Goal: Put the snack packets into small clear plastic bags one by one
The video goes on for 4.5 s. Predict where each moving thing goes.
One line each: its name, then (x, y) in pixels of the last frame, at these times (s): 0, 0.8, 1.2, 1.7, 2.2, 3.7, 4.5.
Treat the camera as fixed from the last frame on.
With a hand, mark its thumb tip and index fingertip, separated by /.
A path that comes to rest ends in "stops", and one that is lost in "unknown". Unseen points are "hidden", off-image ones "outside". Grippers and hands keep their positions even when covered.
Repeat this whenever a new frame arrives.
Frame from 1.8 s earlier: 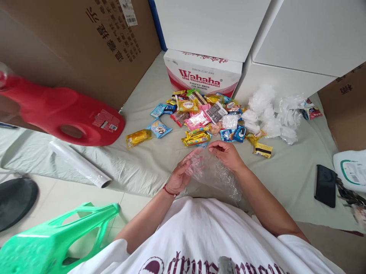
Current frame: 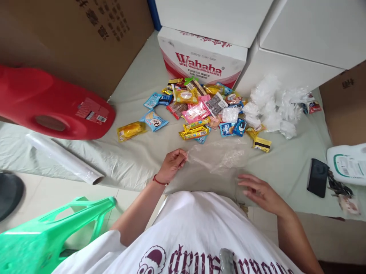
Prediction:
clear plastic bag: (218, 156) (219, 174) (215, 159) (227, 160) (226, 158) (210, 170) (206, 168)
yellow and black snack packet: (262, 144) (262, 144) (262, 144) (262, 144) (262, 144) (206, 164) (212, 162)
left hand: (188, 154)/(186, 159) (216, 154)/(210, 151) (188, 146)/(184, 147) (214, 154)/(218, 158) (201, 161)/(203, 150) (190, 170)/(202, 164) (191, 166)/(197, 153)
right hand: (246, 190)/(240, 187) (210, 151)/(209, 153) (240, 147)/(239, 152) (233, 142)/(231, 142) (232, 186)/(226, 183) (208, 169)/(202, 156) (212, 169)/(208, 157)

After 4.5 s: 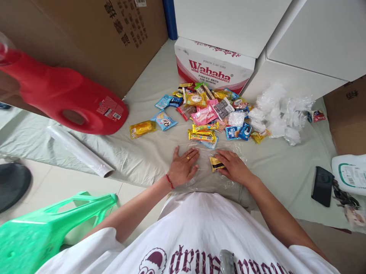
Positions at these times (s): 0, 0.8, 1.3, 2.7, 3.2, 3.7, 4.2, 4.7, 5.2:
clear plastic bag: (212, 169) (215, 170) (213, 168) (208, 154) (205, 150) (203, 153) (204, 151) (208, 151) (206, 155)
yellow and black snack packet: (217, 164) (254, 148) stops
bunch of yellow snack sticks: (202, 133) (195, 135) (218, 159) (211, 155) (216, 155) (213, 156) (209, 152) (213, 153) (213, 159)
left hand: (197, 165)/(203, 154) (198, 178)/(199, 159) (194, 165)/(198, 153) (190, 150)/(188, 153) (209, 162)/(217, 155) (209, 159)/(214, 153) (203, 157)/(206, 157) (209, 151)/(213, 145) (209, 155)/(207, 151)
right hand: (217, 170)/(214, 158) (199, 143)/(200, 130) (219, 165)/(217, 153) (227, 148)/(227, 150) (225, 148)/(226, 149) (212, 137)/(211, 138) (220, 164)/(206, 162) (208, 137)/(206, 130) (212, 143)/(210, 145)

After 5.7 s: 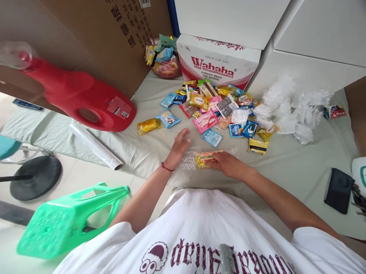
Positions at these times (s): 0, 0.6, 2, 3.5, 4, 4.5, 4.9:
clear plastic bag: (201, 160) (201, 159) (213, 159) (236, 161) (341, 135) (334, 106) (333, 110)
bunch of yellow snack sticks: (208, 160) (207, 159) (213, 159) (236, 161) (340, 135) (334, 106) (333, 110)
left hand: (191, 143)/(191, 132) (184, 156)/(185, 145) (214, 159)/(218, 159) (236, 187)/(248, 190) unknown
right hand: (214, 165)/(204, 164) (214, 164)/(207, 165) (226, 160)/(218, 157) (247, 166)/(247, 163) (351, 136)/(349, 134) (363, 95)/(343, 97) (236, 118)/(235, 117)

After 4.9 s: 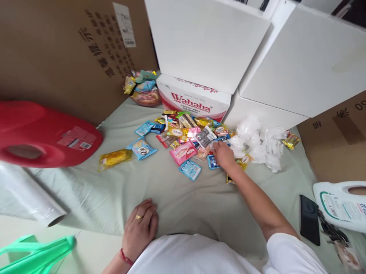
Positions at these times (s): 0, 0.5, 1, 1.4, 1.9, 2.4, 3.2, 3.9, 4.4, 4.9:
clear plastic bag: (216, 148) (189, 173) (175, 169) (174, 170) (173, 183) (199, 182) (208, 194) (201, 194) (201, 197) (208, 198)
left hand: (153, 214)/(157, 212) (185, 185)/(187, 180) (171, 197)/(175, 196) (159, 178)/(161, 178) (167, 178)/(168, 177) (169, 187)/(168, 194) (201, 194)/(201, 193) (188, 189)/(186, 189) (185, 181)/(184, 186) (206, 196)/(210, 186)
right hand: (214, 150)/(213, 149) (201, 182)/(200, 179) (180, 167)/(178, 164) (179, 167)/(179, 163) (177, 182)/(171, 184) (211, 182)/(213, 179) (215, 193)/(217, 189) (212, 184)/(214, 181) (212, 187)/(214, 188) (212, 186)/(209, 188)

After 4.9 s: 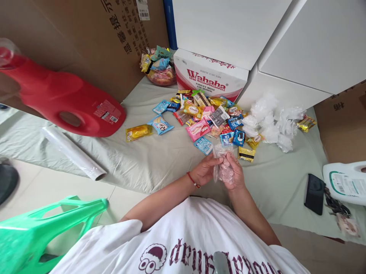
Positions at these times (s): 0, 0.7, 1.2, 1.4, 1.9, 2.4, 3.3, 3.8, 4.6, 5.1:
clear plastic bag: (223, 164) (214, 164) (221, 165) (217, 164) (215, 171) (231, 163) (221, 169) (219, 172) (226, 172) (221, 170)
left hand: (223, 159)/(225, 155) (179, 167)/(175, 166) (209, 164)/(198, 163) (201, 170)/(199, 159) (177, 171)/(176, 170) (235, 206)/(242, 192) (203, 162)/(198, 152) (203, 157)/(200, 165) (216, 146)/(221, 153) (210, 147)/(214, 152)
right hand: (228, 153)/(224, 156) (233, 151)/(235, 154) (238, 152)/(239, 155) (236, 150)/(238, 153) (228, 146)/(231, 148) (231, 147)/(232, 150) (250, 160)/(247, 161) (245, 159)/(242, 162) (234, 152)/(229, 151) (230, 146)/(227, 146)

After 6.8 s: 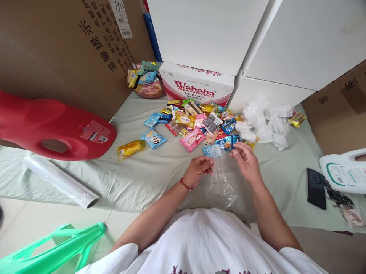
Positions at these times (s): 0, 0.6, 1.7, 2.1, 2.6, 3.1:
clear plastic bag: (221, 177) (220, 179) (204, 166) (213, 169) (210, 173) (209, 180)
left hand: (215, 161)/(213, 165) (209, 164)/(206, 161) (163, 164)/(158, 159) (196, 167)/(201, 165) (191, 174)/(192, 164) (186, 186)/(191, 163)
right hand: (234, 151)/(233, 147) (219, 162)/(219, 165) (235, 160)/(237, 164) (237, 158)/(238, 157) (230, 184)/(227, 187) (232, 178)/(221, 176)

